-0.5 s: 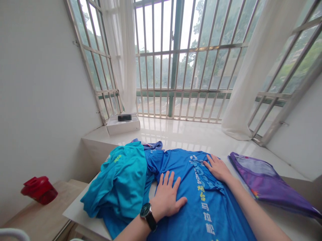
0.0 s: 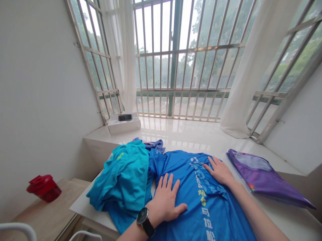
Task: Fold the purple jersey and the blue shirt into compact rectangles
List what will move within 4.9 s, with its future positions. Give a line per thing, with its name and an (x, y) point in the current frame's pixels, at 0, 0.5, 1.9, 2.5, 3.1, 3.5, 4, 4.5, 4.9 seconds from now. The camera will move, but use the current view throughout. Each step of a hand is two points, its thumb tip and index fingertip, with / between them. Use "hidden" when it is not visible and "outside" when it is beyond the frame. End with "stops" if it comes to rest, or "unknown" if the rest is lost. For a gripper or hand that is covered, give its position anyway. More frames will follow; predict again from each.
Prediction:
blue printed T-shirt: (192, 197) (192, 194) (193, 189) (193, 188) (194, 191) stops
left hand: (188, 207)/(180, 180) (202, 167)/(196, 163) (198, 163)/(196, 161) (201, 163)/(195, 159) (210, 165)/(208, 157) (203, 167)/(200, 166) (202, 163)/(201, 164) stops
right hand: (204, 165)/(208, 157) (204, 165)/(208, 157) (216, 161)/(215, 162) (216, 158)/(216, 158) (218, 159)/(217, 158) (222, 158)/(221, 157) (219, 158)/(218, 156) (216, 161)/(215, 160) (217, 161)/(218, 163)

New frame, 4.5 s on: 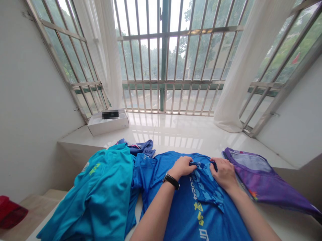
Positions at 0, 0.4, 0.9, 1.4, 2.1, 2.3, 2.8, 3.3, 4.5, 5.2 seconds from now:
left hand: (196, 167)/(194, 167) (195, 167)/(194, 167) (195, 166)/(194, 167) (195, 166)/(193, 166) (194, 166)/(193, 165) (194, 164)/(193, 164) (198, 173)/(196, 163) (195, 168)/(194, 158) (192, 170)/(196, 167) (193, 172)/(195, 171)
right hand: (212, 163)/(211, 161) (213, 163)/(214, 164) (217, 165)/(215, 164) (216, 163)/(214, 161) (218, 162)/(215, 161) (217, 162)/(215, 160) (216, 161)/(214, 161) (216, 160)/(213, 158) (206, 172)/(211, 163) unknown

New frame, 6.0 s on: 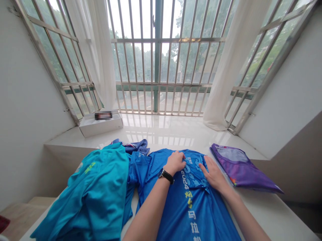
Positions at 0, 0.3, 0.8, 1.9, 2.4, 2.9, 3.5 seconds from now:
blue printed T-shirt: (179, 197) (179, 199) (176, 207) (177, 197) (177, 198) stops
left hand: (184, 162)/(185, 158) (190, 163)/(187, 158) (189, 164)/(186, 156) (187, 160)/(187, 158) (185, 156)/(186, 154) (196, 163)/(196, 160) (199, 166)/(197, 159)
right hand: (200, 164)/(202, 156) (201, 183)/(204, 169) outside/(233, 223) (196, 165)/(200, 157) (199, 163)/(201, 157) (202, 165)/(202, 158) (200, 187)/(207, 171)

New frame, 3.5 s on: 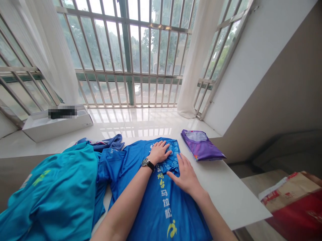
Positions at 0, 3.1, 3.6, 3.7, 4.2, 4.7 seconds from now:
blue printed T-shirt: (152, 184) (154, 197) (153, 194) (152, 196) (155, 194) (156, 189)
left hand: (171, 151)/(170, 145) (185, 176)/(186, 178) (181, 176)/(183, 176) (183, 176)/(185, 176) (176, 165)/(177, 157) (169, 157)/(168, 150)

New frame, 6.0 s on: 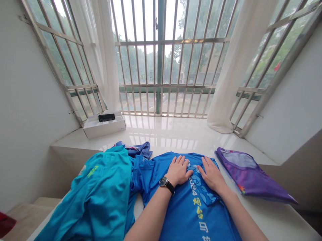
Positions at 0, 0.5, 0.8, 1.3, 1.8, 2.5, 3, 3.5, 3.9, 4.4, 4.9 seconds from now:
blue printed T-shirt: (185, 201) (185, 201) (185, 201) (185, 201) (185, 201) (185, 201) (185, 201) (185, 201) (185, 201) (183, 208) (183, 208)
left hand: (194, 171)/(189, 160) (193, 170)/(189, 160) (193, 169)/(188, 160) (203, 178)/(199, 166) (202, 178)/(197, 164) (201, 177)/(195, 163) (199, 175)/(196, 163) (197, 173)/(194, 162) (191, 165)/(188, 161) (144, 166)/(140, 159) (145, 159)/(145, 150)
right hand: (198, 166)/(202, 158) (196, 167)/(202, 159) (197, 167)/(201, 157) (202, 165)/(201, 156) (202, 164)/(207, 157) (198, 168)/(205, 159) (198, 171)/(205, 162) (197, 172)/(205, 164) (196, 171)/(205, 163) (198, 168)/(207, 161) (199, 167)/(207, 160)

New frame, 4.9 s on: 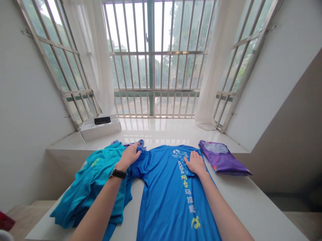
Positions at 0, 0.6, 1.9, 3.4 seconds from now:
left hand: (139, 152)/(140, 145) (163, 148)/(162, 143) (155, 151)/(154, 152) (150, 152)/(152, 153)
right hand: (185, 157)/(192, 152) (185, 157)/(192, 152) (168, 175)/(163, 173) (166, 172)/(169, 175)

